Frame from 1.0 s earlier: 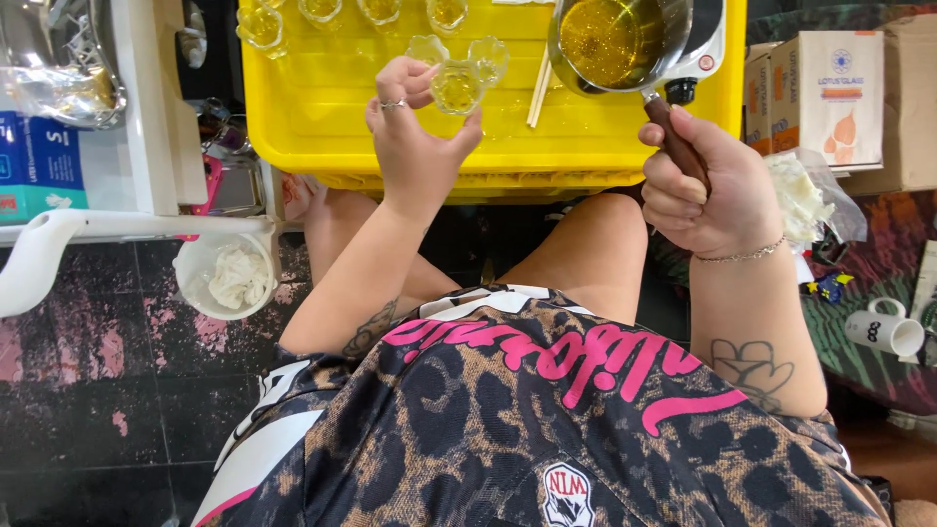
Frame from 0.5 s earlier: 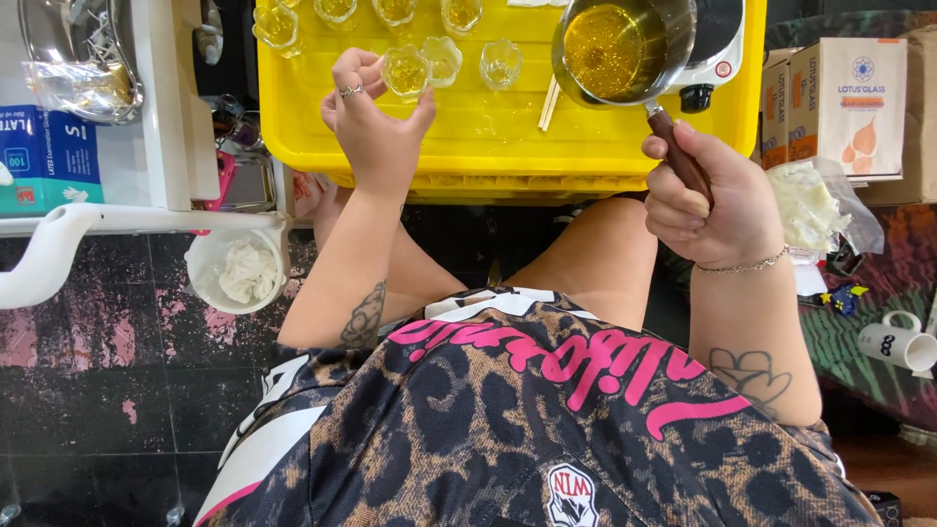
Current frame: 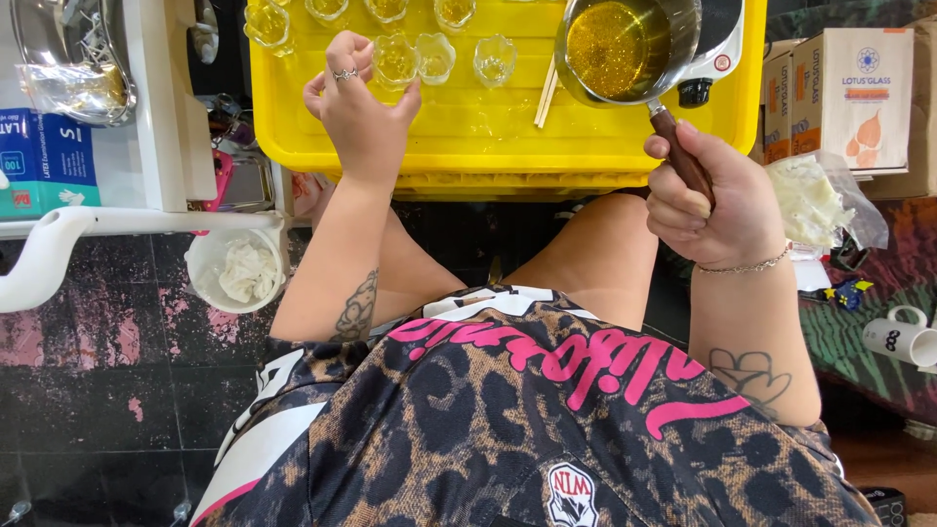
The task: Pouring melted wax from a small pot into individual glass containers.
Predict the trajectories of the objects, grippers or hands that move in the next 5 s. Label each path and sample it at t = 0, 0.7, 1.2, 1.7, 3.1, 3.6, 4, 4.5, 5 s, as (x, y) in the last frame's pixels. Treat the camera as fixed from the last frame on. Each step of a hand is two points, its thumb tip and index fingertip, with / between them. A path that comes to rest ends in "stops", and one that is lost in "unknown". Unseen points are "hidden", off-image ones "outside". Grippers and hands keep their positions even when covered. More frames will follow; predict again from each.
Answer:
small flower-shaped glass cup: (392, 62) (394, 63) (388, 39) (395, 30) (405, 43) (336, 62) (311, 67) (320, 57) (323, 54)
steel pot with wooden handle: (628, 47) (630, 50) (631, 48) (630, 49) (688, 18) (701, 14) (695, 13) stops
left hand: (418, 86)/(364, 42) (416, 86)/(368, 26) (410, 63)/(344, 14) (416, 54)/(345, 2) (424, 67)/(360, 23) (360, 82)/(294, 54) (334, 85)/(277, 61) (344, 75)/(289, 55) (345, 76)/(270, 48)
right hand: (692, 127)/(666, 154) (692, 128)/(666, 156) (691, 128)/(667, 154) (689, 127)/(666, 154) (745, 85)/(716, 113) (750, 78)/(722, 102) (747, 82)/(722, 109) (744, 89)/(720, 119) (743, 93)/(714, 118)

